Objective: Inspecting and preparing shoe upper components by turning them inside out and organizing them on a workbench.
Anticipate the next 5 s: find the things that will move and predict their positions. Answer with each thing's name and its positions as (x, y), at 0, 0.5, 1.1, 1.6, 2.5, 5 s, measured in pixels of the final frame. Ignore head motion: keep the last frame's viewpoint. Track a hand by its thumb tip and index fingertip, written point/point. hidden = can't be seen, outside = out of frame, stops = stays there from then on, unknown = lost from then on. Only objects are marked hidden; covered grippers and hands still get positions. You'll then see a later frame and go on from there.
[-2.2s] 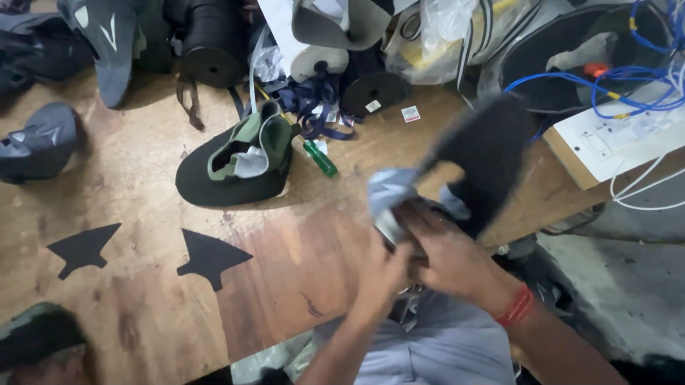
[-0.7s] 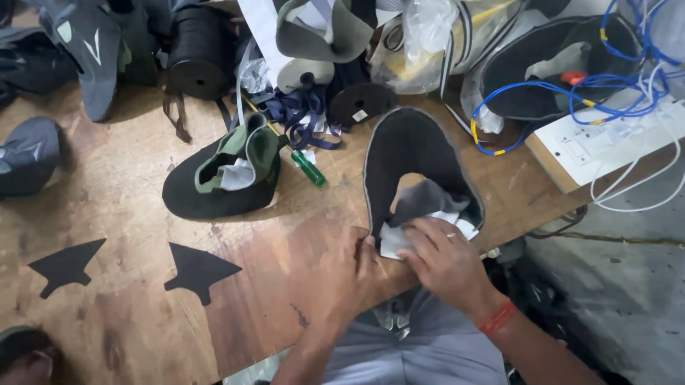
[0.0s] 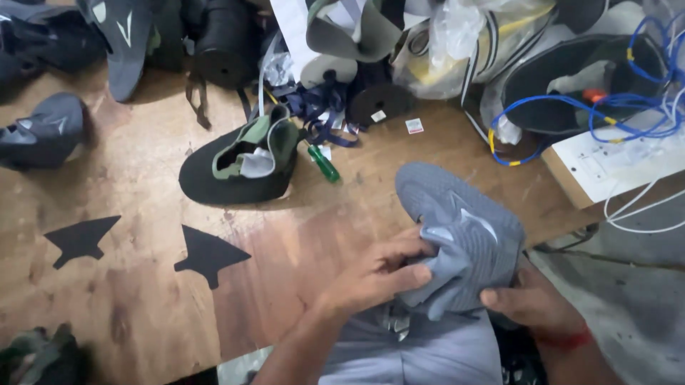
grey shoe upper with black lining: (460, 237) (456, 245) (521, 205) (446, 200) (369, 219) (172, 193)
left hand: (421, 275)/(435, 261) (424, 303)/(409, 244) (436, 302)/(419, 296) (407, 260)/(367, 198) (342, 251)/(328, 226) (103, 207)/(109, 199)
right hand: (482, 298)/(455, 254) (459, 274)/(448, 241) (470, 251)/(477, 239) (496, 252)/(473, 239) (453, 243)/(447, 240) unknown

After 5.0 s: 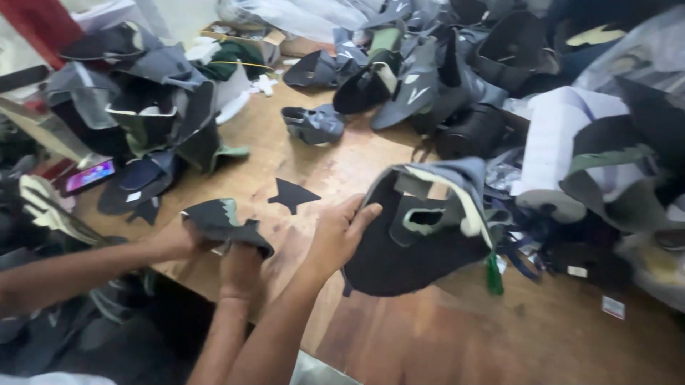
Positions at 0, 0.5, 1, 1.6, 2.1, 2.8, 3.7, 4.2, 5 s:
grey shoe upper with black lining: (420, 227) (416, 218) (430, 230) (368, 241) (381, 248) (396, 252) stops
grey shoe upper with black lining: hidden hidden (539, 288) (539, 288) (539, 288) (514, 314) (566, 353) outside outside
white flat stiffener piece: hidden hidden (566, 383) (566, 383) (606, 346) (631, 334) stops
left hand: (375, 207)/(375, 203) (372, 196)/(371, 198) (384, 210)/(385, 215) (335, 248)/(344, 246) (365, 281)/(354, 289) (462, 377)/(488, 368) (508, 351)/(517, 325) (543, 380)/(561, 377) outside/(550, 375)

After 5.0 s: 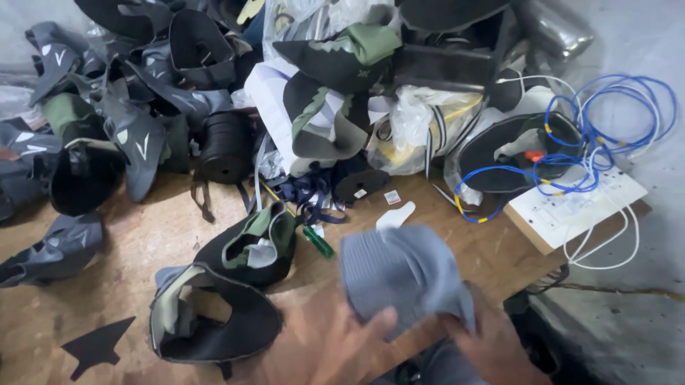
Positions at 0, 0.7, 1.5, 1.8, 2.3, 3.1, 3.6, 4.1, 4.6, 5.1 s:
grey shoe upper with black lining: (405, 278) (393, 302) (386, 304) (392, 303) (400, 292) (357, 271) (377, 313) (355, 295) (368, 291) (378, 317)
left hand: (375, 311)/(379, 286) (368, 329)/(404, 315) (385, 322)/(396, 306) (393, 319)/(404, 303) (397, 345)/(388, 308) (350, 323)/(356, 288) (340, 291)/(358, 279) (382, 338)/(372, 287) (366, 310)/(360, 283) (335, 281)/(361, 279)
right hand: (444, 330)/(446, 290) (438, 353)/(423, 303) (419, 374)/(404, 354) (420, 358)/(409, 341) (434, 306)/(435, 295) (424, 339)/(425, 294) (434, 348)/(428, 327) (430, 345)/(426, 331) (433, 363)/(444, 331) (432, 360)/(431, 314)

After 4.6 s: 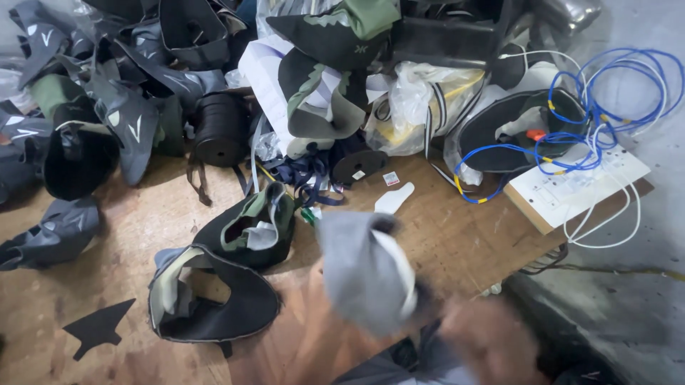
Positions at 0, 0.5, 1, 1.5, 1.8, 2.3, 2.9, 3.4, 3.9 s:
grey shoe upper with black lining: (212, 296) (212, 296) (212, 296) (212, 296) (224, 295) (220, 283) (417, 273) (418, 300) (431, 306)
grey shoe upper with black lining: (369, 269) (379, 296) (397, 294) (566, 206) (595, 64) (577, 76) stops
left hand: (367, 290)/(359, 264) (335, 263)/(361, 259) (332, 289)/(364, 276) (329, 271)/(317, 243) (200, 280)/(164, 277) (191, 302)/(174, 294) (384, 307)/(392, 283) (388, 284)/(393, 260) (396, 334)/(404, 295)
right hand: (434, 340)/(445, 308) (432, 336)/(431, 292) (414, 327)/(424, 292) (520, 245)/(539, 221) (565, 113)/(560, 116) (500, 227)/(489, 214) (436, 303)/(434, 280) (441, 351)/(427, 306) (468, 327)/(460, 314)

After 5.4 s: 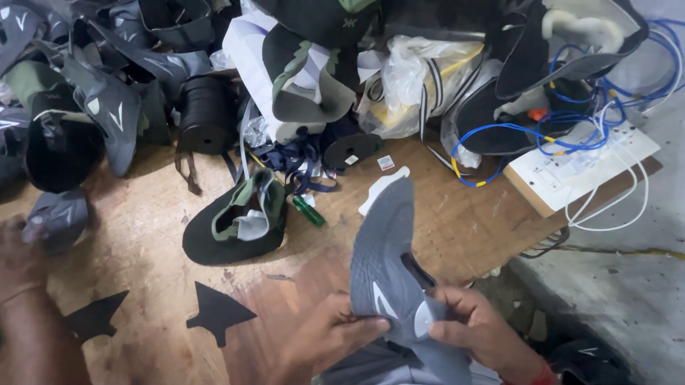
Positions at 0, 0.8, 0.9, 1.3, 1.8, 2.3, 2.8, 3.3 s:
grey shoe upper with black lining: (396, 283) (362, 274) (379, 271) (394, 280) (365, 281) (390, 257) (600, 25) (543, 52)
left hand: (386, 329)/(399, 320) (406, 309)/(399, 286) (395, 313)/(387, 280) (361, 280)/(360, 261) (328, 255)/(333, 239) (340, 268)/(351, 251) (390, 297)/(404, 287) (264, 264)/(260, 252)
right hand: (432, 327)/(425, 319) (408, 356)/(394, 329) (423, 364)/(416, 323) (467, 313)/(458, 288) (445, 342)/(444, 336) (414, 330)/(473, 261) (599, 47)/(640, 13) (573, 193)/(546, 190)

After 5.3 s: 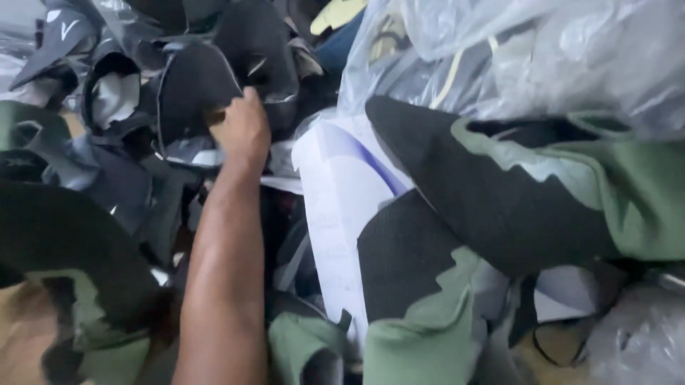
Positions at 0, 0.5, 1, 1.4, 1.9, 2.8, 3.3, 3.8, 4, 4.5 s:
grey shoe upper with white logo: (198, 104) outside hidden hidden hidden hidden hidden hidden outside outside
grey shoe upper with white logo: (260, 62) (256, 66) outside stops
left hand: (250, 110)/(250, 97) (208, 143)/(196, 118) (149, 376)/(95, 294) unknown

